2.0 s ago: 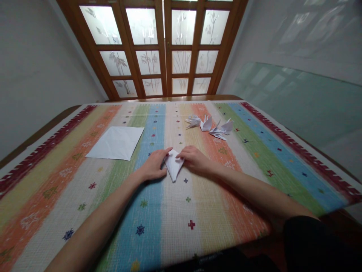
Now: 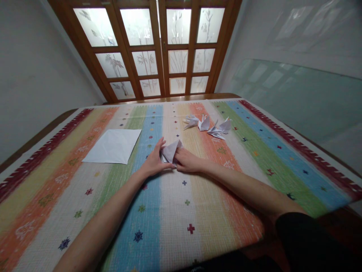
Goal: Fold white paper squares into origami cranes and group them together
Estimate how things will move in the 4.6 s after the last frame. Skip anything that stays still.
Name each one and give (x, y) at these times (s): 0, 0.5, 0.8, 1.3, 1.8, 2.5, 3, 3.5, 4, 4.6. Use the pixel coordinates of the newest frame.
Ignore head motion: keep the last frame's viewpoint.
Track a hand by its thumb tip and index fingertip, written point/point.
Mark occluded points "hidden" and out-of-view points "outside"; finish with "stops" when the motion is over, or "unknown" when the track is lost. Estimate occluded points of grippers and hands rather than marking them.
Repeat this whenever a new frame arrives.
partly folded white paper crane: (171, 153) (173, 149) (175, 150) (176, 151) (180, 161) (179, 163) (180, 161) (181, 161) (176, 156) (172, 152)
left hand: (174, 165)/(165, 139) (176, 160)/(167, 137) (172, 155)/(168, 139) (169, 155)/(169, 142) (169, 159)/(175, 147) (171, 152)/(170, 153) (169, 152)/(169, 154) (170, 152)/(172, 152) (169, 151)/(168, 147) (166, 164)/(169, 161)
right hand: (173, 165)/(167, 158) (181, 164)/(173, 161) (183, 164)/(178, 161) (181, 164)/(176, 163) (183, 161)/(182, 142) (175, 138)/(180, 146) (177, 139)/(174, 143) (189, 146)/(183, 138) (188, 162)/(181, 161) (175, 161)/(177, 161)

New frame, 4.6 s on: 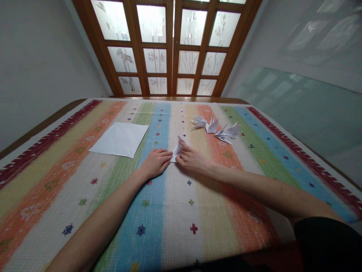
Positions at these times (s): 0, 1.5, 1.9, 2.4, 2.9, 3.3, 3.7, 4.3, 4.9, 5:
partly folded white paper crane: (178, 150) (178, 148) (175, 150) (179, 149) (180, 166) (178, 170) (180, 173) (172, 177) (182, 167) (182, 168)
left hand: (171, 162)/(174, 160) (173, 165)/(175, 164) (173, 165)/(173, 165) (173, 165)/(175, 164) (172, 149)/(172, 143) (170, 147)/(170, 151) (171, 149)/(171, 154) (167, 144)/(167, 147) (174, 161)/(179, 158) (174, 164)/(179, 158)
right hand: (180, 160)/(182, 160) (180, 150)/(182, 154) (174, 150)/(175, 153) (182, 147)/(179, 139) (177, 154)/(178, 156) (174, 152)/(175, 153) (172, 150)/(176, 153) (171, 160)/(173, 161) (181, 161)/(179, 163) (182, 164)/(178, 165)

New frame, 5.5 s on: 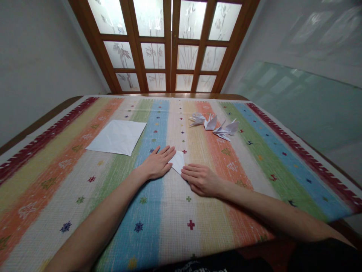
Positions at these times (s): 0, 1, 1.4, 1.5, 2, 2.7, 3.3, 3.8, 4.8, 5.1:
partly folded white paper crane: (178, 162) (177, 161) (178, 163) (177, 162) (174, 163) (173, 160) (174, 162) (173, 159) (174, 154) (174, 154)
left hand: (172, 164)/(176, 152) (175, 171)/(175, 152) (172, 167)/(170, 161) (172, 167)/(169, 162) (166, 159)/(164, 162) (166, 156)/(162, 160) (167, 158)/(174, 154) (165, 156)/(165, 142) (167, 156)/(169, 157) (171, 157)/(169, 151)
right hand: (189, 183)/(180, 177) (186, 197)/(179, 175) (183, 156)/(175, 156) (181, 156)/(174, 158) (180, 159)/(179, 161) (178, 154)/(182, 157) (180, 153)/(183, 154) (179, 155)/(180, 155) (184, 155)/(179, 158) (180, 151)/(180, 148)

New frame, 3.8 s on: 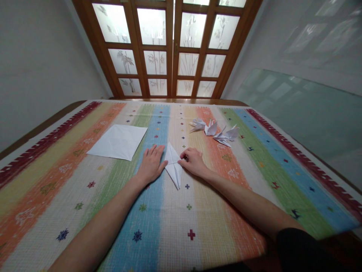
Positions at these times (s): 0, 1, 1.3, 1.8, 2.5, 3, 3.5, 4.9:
left hand: (166, 161)/(166, 148) (168, 162)/(169, 162) (172, 163)/(169, 157) (170, 159)/(168, 149) (166, 159)/(169, 159) (167, 160)/(167, 163) (165, 164)/(168, 163) (169, 165)/(170, 155)
right hand: (179, 161)/(181, 161) (184, 161)/(180, 163) (181, 157)/(181, 153) (181, 159)/(179, 156) (183, 159)/(180, 161) (183, 159)/(179, 162) (182, 164)/(179, 164) (180, 154)/(177, 155)

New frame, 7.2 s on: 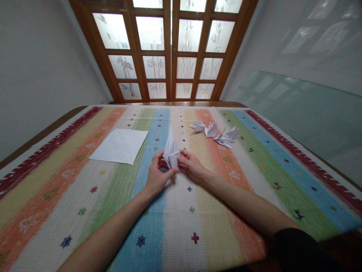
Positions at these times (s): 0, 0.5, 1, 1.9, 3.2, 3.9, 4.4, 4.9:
partly folded white paper crane: (171, 152) (170, 157) (172, 155) (169, 157) (171, 158) (168, 160) (171, 168) (178, 158)
left hand: (178, 170)/(166, 152) (164, 157)/(161, 152) (177, 168)/(168, 159) (161, 154)/(164, 157) (167, 161)/(161, 151) (163, 159)/(160, 153) (168, 161)/(165, 158) (177, 175)/(178, 164)
right hand: (176, 157)/(175, 154) (179, 155)/(177, 154) (174, 163)/(179, 155) (176, 160)/(179, 157) (182, 161)/(177, 162) (188, 152)/(192, 149) (176, 167)/(180, 152) (184, 157)/(192, 143)

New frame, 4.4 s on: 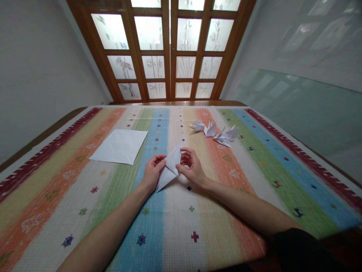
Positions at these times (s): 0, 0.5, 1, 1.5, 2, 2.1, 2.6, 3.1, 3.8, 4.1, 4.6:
partly folded white paper crane: (170, 168) (178, 158) (178, 159) (173, 160) (172, 160) (172, 160) (171, 161) (169, 161) (167, 163) (165, 164) (170, 161)
left hand: (167, 161)/(165, 158) (177, 174)/(177, 164) (171, 168)/(173, 166) (170, 169)/(173, 167) (170, 168)/(167, 169) (170, 167)/(168, 169) (168, 165)/(167, 168) (164, 167)/(162, 168) (158, 164)/(154, 167) (151, 164)/(149, 166) (177, 187)/(172, 165)
right hand: (175, 166)/(180, 151) (184, 157)/(192, 143) (186, 158)/(181, 149) (178, 165)/(176, 165) (179, 164)/(178, 166) (179, 163)/(178, 166) (175, 170)/(176, 165) (172, 165)/(174, 165) (172, 159)/(172, 161) (172, 159)/(172, 161) (174, 161)/(178, 158)

